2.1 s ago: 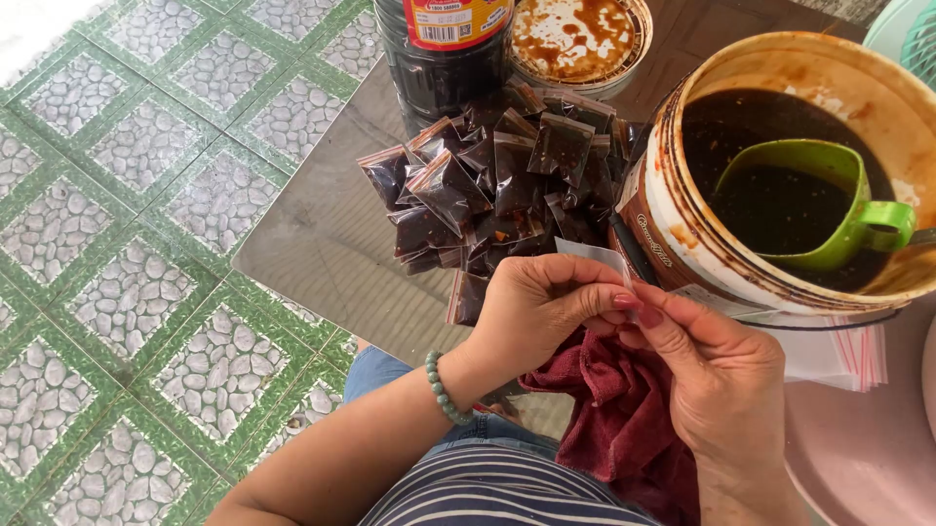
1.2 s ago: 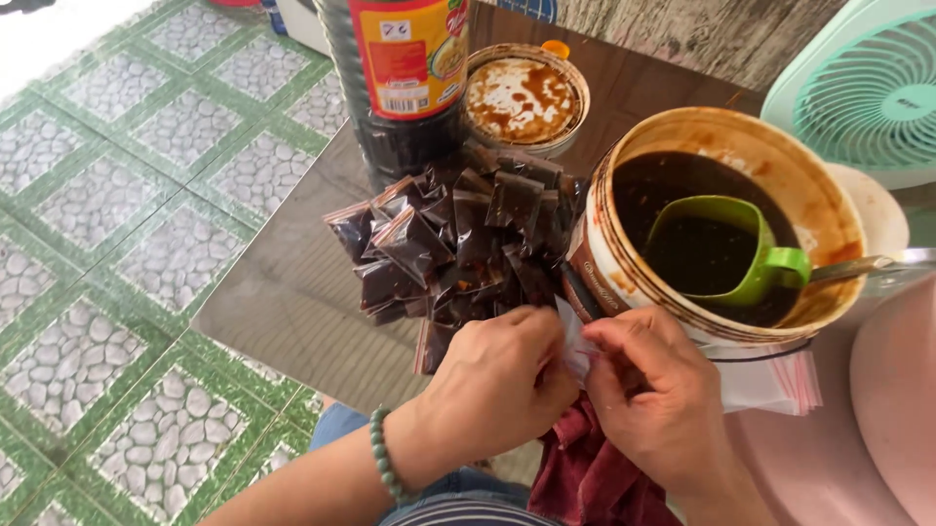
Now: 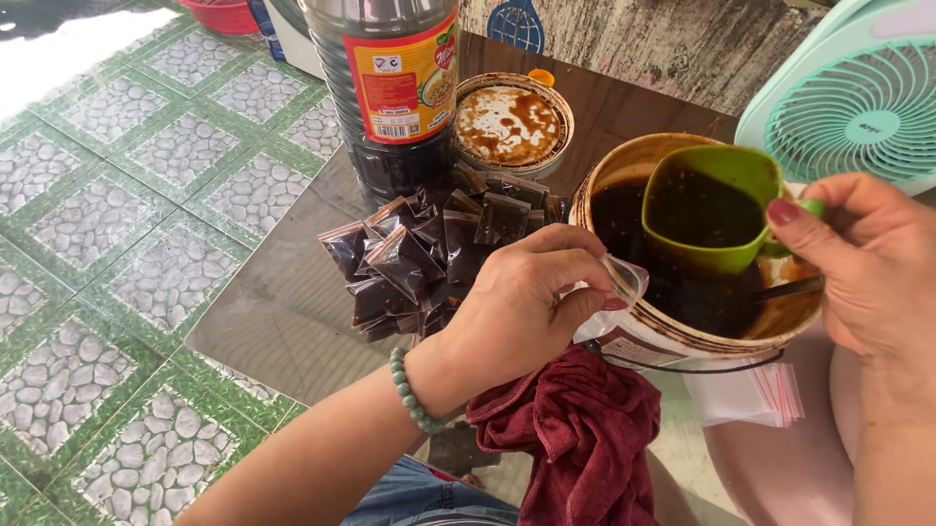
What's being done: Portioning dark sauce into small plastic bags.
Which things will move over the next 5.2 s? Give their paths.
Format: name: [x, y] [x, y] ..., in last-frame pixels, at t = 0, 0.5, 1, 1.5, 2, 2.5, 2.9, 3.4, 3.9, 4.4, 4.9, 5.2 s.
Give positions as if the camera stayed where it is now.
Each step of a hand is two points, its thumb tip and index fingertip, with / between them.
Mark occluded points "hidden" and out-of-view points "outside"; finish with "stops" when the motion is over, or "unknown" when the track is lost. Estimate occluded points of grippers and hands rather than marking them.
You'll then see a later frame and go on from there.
green plastic measuring cup: [711, 207] [730, 210] [755, 195] [689, 255] stops
dark red cloth: [582, 431] [582, 431] [582, 431] [582, 431] [582, 431] [582, 431] [582, 431] [582, 431] [582, 431] [582, 431] [583, 441] [571, 463]
small plastic zip bag: [614, 292] [611, 302] [604, 308] [602, 311] [598, 340] [582, 388] [589, 384] [597, 392] [578, 351] [486, 225] stops
small plastic zip bag: hidden hidden hidden hidden hidden hidden hidden hidden hidden hidden [647, 396] [601, 400]
left hand: [607, 299]/[605, 291] [615, 297]/[608, 288] [618, 297]/[605, 286] [602, 293]/[597, 285] [589, 344]/[592, 325] [572, 380]/[579, 370] [571, 401]/[590, 371] [583, 390]/[581, 376] [551, 327]/[551, 318] [521, 279]/[506, 247] [611, 411]/[604, 364] [588, 383]/[588, 369]
right hand: [785, 215]/[806, 219] [810, 230]/[842, 227] [847, 216]/[874, 237] [726, 250]/[751, 241] [620, 361]/[624, 336] [609, 407]/[618, 369] [604, 410]/[612, 354] [595, 402]/[602, 351] [675, 393]/[694, 350] [767, 397]/[790, 379] [685, 408]/[688, 383] [602, 419]/[617, 367]

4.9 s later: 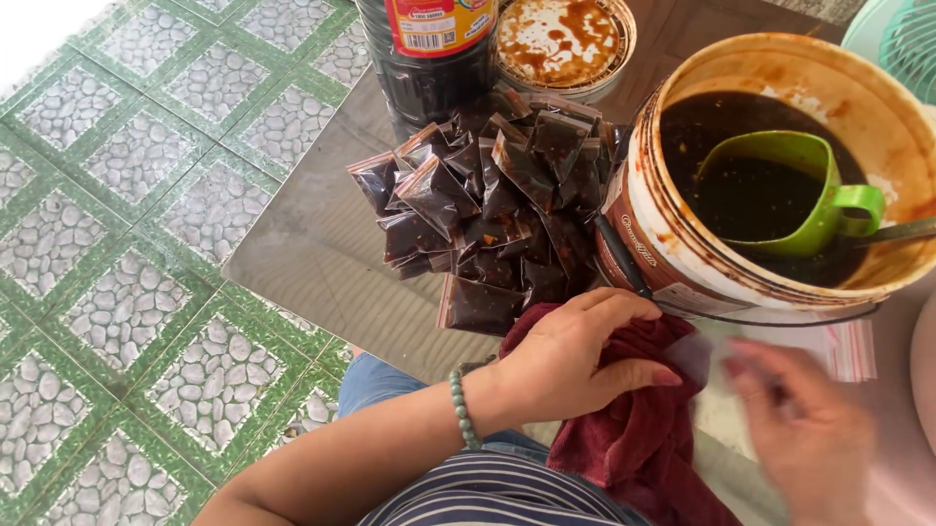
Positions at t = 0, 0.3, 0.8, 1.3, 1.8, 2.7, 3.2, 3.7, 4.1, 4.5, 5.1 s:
green plastic measuring cup: [772, 193] [772, 193] [772, 193] [772, 193] [772, 193] [772, 193] [772, 193] [734, 192] [772, 144] [809, 100] [848, 82]
dark red cloth: [629, 409] [611, 428] stops
small plastic zip bag: [693, 357] [646, 362] [619, 318] [582, 293] [582, 296] [574, 301] [637, 323] [653, 205] [662, 201] [667, 213] [654, 228]
left hand: [658, 375]/[652, 323] [632, 343]/[632, 328] [605, 313]/[602, 309] [597, 307]/[608, 307] [597, 308]/[608, 312] [588, 341]/[582, 341] [621, 364]/[649, 344] [630, 225]/[632, 210] [663, 205]/[655, 188] [673, 203]/[663, 185] [658, 216]/[648, 203]
right hand: [736, 371]/[743, 344] [645, 381]/[666, 326] [640, 320]/[648, 299] [619, 337]/[619, 308] [625, 333]/[622, 310] [598, 328]/[599, 293] [656, 322]/[638, 286] [771, 219]/[788, 193] [861, 146]/[865, 146] [907, 121]/outside outside

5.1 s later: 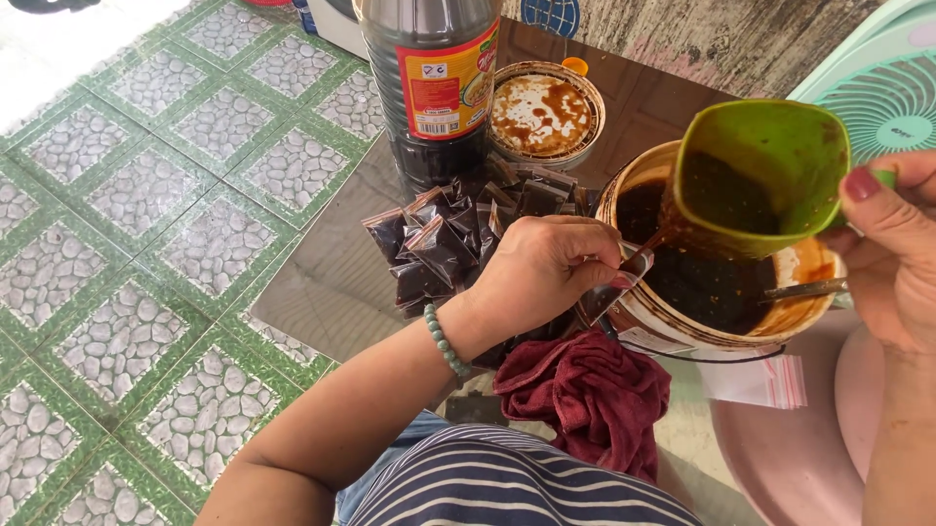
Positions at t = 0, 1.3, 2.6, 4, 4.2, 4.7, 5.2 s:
green plastic measuring cup: [760, 175] [726, 261] stops
dark red cloth: [589, 397] [589, 397] [589, 397] [589, 397] [589, 397] [589, 397] [619, 416]
small plastic zip bag: [614, 286] [606, 301] [675, 251] [691, 229] [694, 189] [571, 310] [589, 372]
left hand: [617, 276]/[609, 266] [597, 282]/[615, 269] [683, 207]/[684, 191] [685, 202]/[688, 188] [674, 169]/[677, 161] [556, 280]/[553, 277] [584, 341]/[575, 340]
right hand: [853, 191]/[874, 183] [647, 312]/[647, 292] [712, 238]/[739, 172] [716, 249]/[734, 183] [718, 271]/[733, 198] [680, 411]/[694, 376] [643, 492]/[680, 467]

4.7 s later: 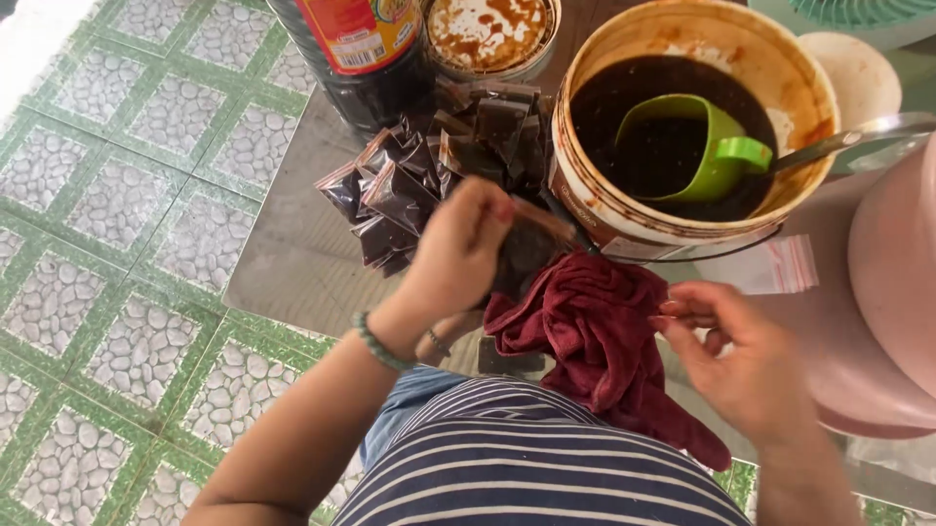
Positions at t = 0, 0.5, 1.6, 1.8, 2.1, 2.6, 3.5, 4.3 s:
dark red cloth: [592, 336] [610, 341] [616, 313] [611, 312] [610, 316] [649, 324] [608, 308] [633, 315]
small plastic zip bag: [529, 245] [566, 306] [595, 335] [590, 367] [590, 352] [604, 356] [603, 372] [632, 369]
left hand: [506, 216]/[504, 214] [555, 274]/[547, 275] [585, 345]/[565, 284] [588, 346]/[586, 296] [595, 371]/[588, 316] [542, 335]/[548, 324] [591, 335]/[580, 322] [632, 401]/[626, 302]
right hand: [664, 327]/[674, 288] [644, 410]/[679, 378] [641, 317]/[661, 285] [617, 331]/[647, 286] [635, 326]/[646, 311] [716, 310]/[706, 292] [628, 321]/[644, 296] [697, 320]/[700, 293]

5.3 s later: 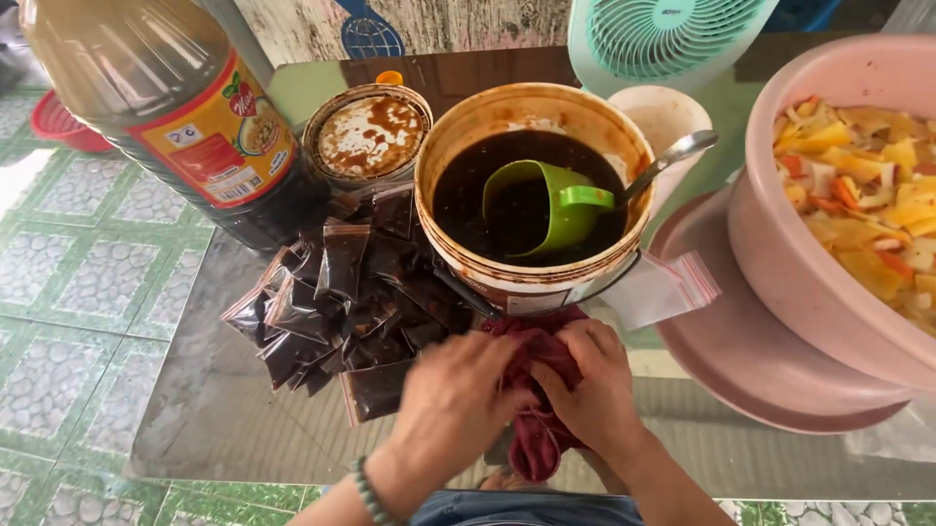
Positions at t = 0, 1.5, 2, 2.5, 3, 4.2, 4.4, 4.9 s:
small plastic zip bag: hidden [528, 346] [520, 340] [527, 342] [515, 335] [479, 339] [440, 334] [451, 317]
empty clear zip bag: hidden hidden hidden hidden hidden [564, 370] [645, 305] [682, 400]
left hand: [520, 385]/[502, 335] [517, 353]/[528, 347] [509, 348]/[519, 343] [512, 347]/[521, 344] [513, 364]/[514, 365] [465, 356]/[460, 349] [420, 333]/[417, 326] [425, 325]/[425, 312]
right hand: [543, 367]/[557, 342] [538, 386]/[540, 341] [537, 375]/[534, 334] [542, 365]/[536, 332] [532, 359]/[539, 326] [624, 318]/[615, 293] [668, 268]/[659, 260] [669, 237]/[661, 221]

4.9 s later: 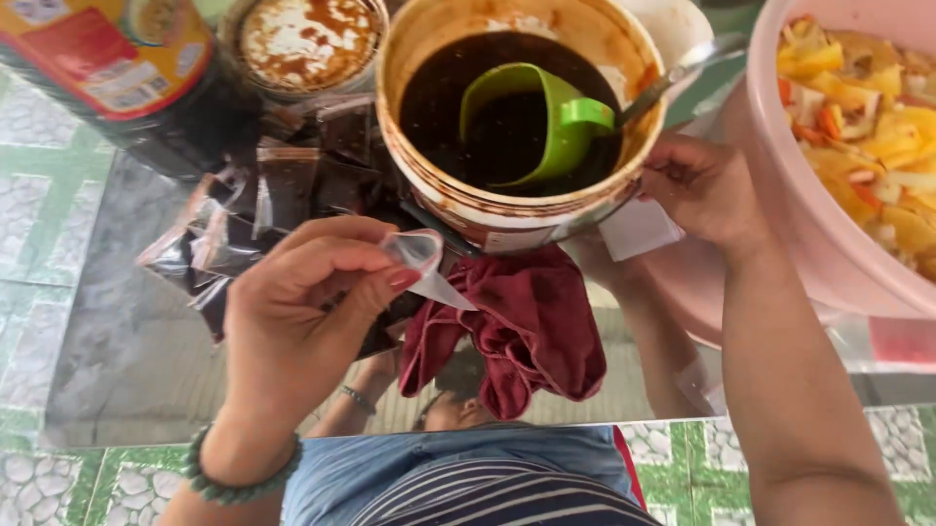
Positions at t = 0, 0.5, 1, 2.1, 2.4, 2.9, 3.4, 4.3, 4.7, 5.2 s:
green plastic measuring cup: [526, 124] [526, 124] [526, 124] [505, 111] [525, 29] [536, 46] [511, 80] [451, 161] stops
small plastic zip bag: [424, 267] [406, 262] [406, 276] [401, 232] [402, 228] [408, 219] [408, 241] [445, 293] [472, 325] [479, 334]
left hand: [393, 278]/[392, 263] [382, 277]/[374, 263] [375, 288]/[366, 272] [386, 242]/[377, 231] [388, 237]/[382, 219] [399, 226]/[392, 218] [412, 224]/[396, 213] [402, 304]/[407, 251] [455, 310]/[458, 299] [462, 329]/[467, 304]
right hand: [641, 171]/[634, 153] [684, 225]/[633, 202] [722, 145]/[681, 120] [541, 84]/[554, 69] [616, 22]/[645, 6] [606, 54]/[652, 47] unknown

